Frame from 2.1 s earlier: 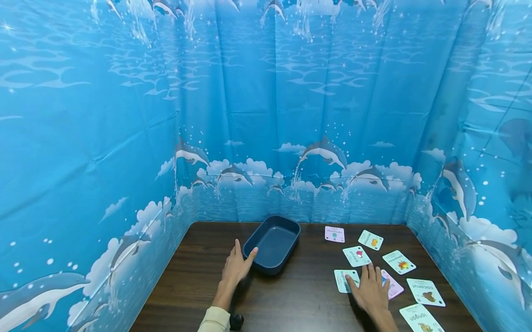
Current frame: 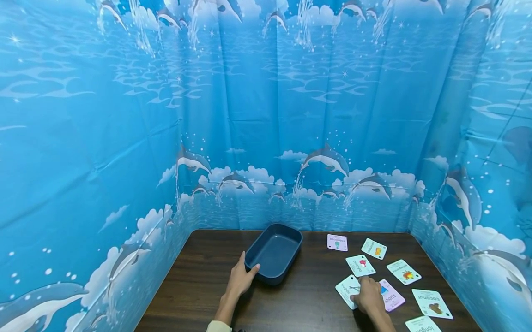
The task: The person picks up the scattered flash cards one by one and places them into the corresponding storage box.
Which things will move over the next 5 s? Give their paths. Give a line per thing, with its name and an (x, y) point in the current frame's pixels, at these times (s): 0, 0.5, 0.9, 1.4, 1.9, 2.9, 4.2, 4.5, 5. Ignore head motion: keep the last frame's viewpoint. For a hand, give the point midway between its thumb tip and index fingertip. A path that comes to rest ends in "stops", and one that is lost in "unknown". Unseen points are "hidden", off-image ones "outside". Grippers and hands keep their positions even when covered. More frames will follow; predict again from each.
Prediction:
pale green flash card with dark drawing: (349, 290) (350, 287) (349, 287) (344, 284) (338, 280) (329, 272) (304, 261) (299, 259) (289, 256)
right hand: (350, 290) (351, 285) (351, 283) (348, 280) (341, 275) (330, 267) (305, 256) (300, 254) (289, 250)

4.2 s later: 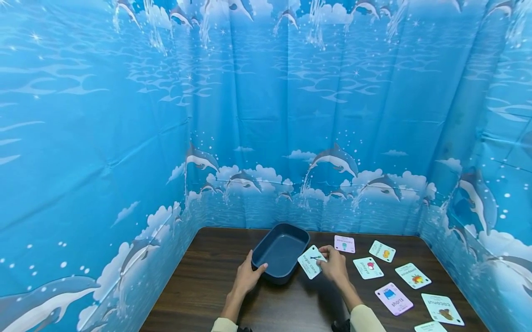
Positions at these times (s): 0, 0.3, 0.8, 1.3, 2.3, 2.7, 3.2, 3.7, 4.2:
pale green flash card with dark drawing: (312, 262) (306, 260) (296, 256) (290, 254) (280, 253) (277, 254) (276, 258) (276, 261) (276, 263)
right hand: (313, 257) (307, 254) (296, 250) (290, 248) (279, 246) (276, 249) (275, 251) (274, 253) (274, 255)

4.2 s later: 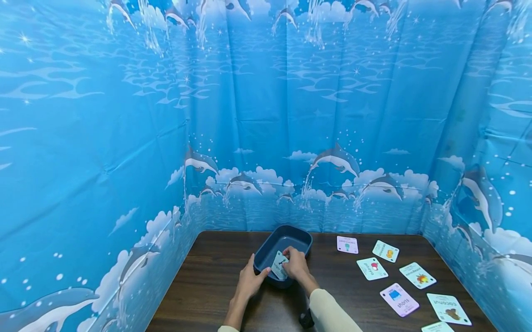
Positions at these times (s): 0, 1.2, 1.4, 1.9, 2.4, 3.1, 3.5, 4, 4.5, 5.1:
right hand: (276, 258) (283, 249) (288, 247) (301, 246) (313, 249) (329, 262) (336, 267) (344, 269) (353, 272) (368, 278)

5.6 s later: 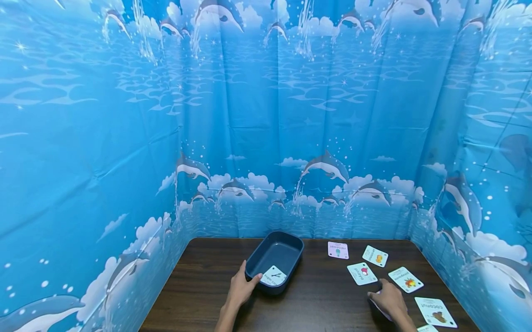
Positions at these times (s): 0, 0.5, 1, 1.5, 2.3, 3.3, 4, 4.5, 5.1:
purple shorts flash card: (382, 306) (382, 306) (384, 301) (384, 301) (381, 298) (372, 299) (360, 287) (346, 281) (330, 276)
right hand: (371, 290) (381, 296) (382, 300) (380, 301) (379, 297) (374, 293) (361, 280) (346, 274) (330, 270)

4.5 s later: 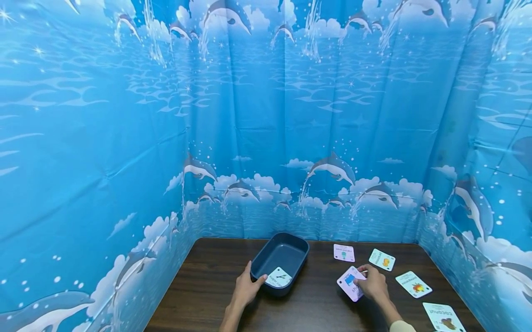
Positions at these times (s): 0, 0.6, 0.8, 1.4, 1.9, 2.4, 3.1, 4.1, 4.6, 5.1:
purple shorts flash card: (352, 283) (337, 279) (334, 276) (324, 273) (315, 269) (304, 268) (292, 265) (281, 267) (277, 269) (276, 270)
right hand: (352, 277) (336, 272) (332, 270) (322, 266) (314, 263) (303, 260) (290, 257) (279, 258) (275, 259) (274, 261)

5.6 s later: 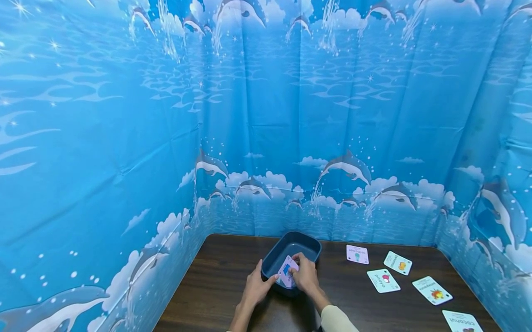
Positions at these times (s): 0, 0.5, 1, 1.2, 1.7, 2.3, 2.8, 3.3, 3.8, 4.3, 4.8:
right hand: (284, 263) (282, 264) (286, 261) (289, 260) (303, 262) (313, 266) (322, 270) (334, 275) (346, 281) (361, 289) (370, 294)

